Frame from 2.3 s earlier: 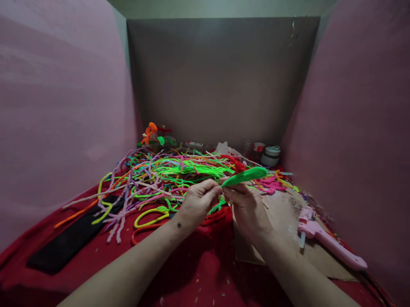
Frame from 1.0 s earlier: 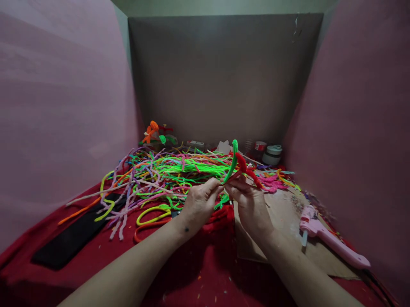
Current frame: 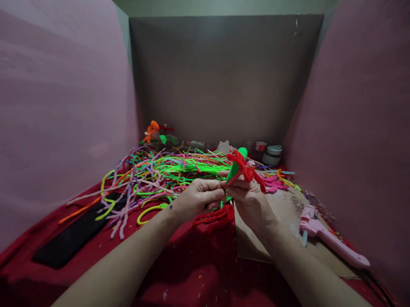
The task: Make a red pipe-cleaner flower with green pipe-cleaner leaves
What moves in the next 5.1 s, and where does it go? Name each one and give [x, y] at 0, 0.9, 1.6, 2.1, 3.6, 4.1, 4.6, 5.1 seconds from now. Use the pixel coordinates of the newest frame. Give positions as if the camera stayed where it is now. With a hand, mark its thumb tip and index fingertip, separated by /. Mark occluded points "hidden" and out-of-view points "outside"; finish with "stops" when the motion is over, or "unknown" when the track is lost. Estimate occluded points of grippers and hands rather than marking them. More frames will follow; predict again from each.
left hand: [227, 191]/[221, 203] [224, 188]/[224, 196] [228, 191]/[224, 205] [230, 190]/[225, 196] [230, 187]/[227, 196] [227, 184]/[223, 192] [227, 185]/[225, 197] [222, 191]/[223, 197]
right hand: [225, 188]/[225, 179] [226, 185]/[220, 183] [227, 190]/[225, 179] [227, 187]/[228, 185] [227, 185]/[224, 188] [226, 184]/[221, 182] [228, 188]/[225, 181] [227, 186]/[224, 185]

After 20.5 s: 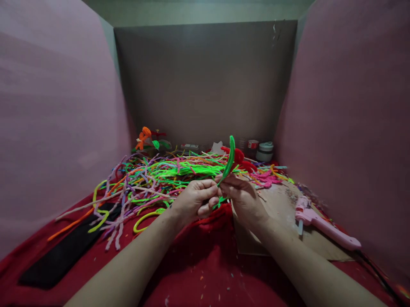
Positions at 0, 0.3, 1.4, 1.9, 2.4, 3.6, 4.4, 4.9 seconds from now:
red pipe-cleaner flower with green leaves: [231, 163] [231, 165] [233, 165] [232, 165] [232, 168] [232, 167] [236, 170] [234, 169]
right hand: [220, 185]/[217, 181] [222, 184]/[218, 184] [222, 183]/[217, 181] [221, 183]/[215, 185] [220, 182]/[214, 186] [221, 186]/[222, 192] [221, 186]/[221, 192] [221, 187]/[217, 191]

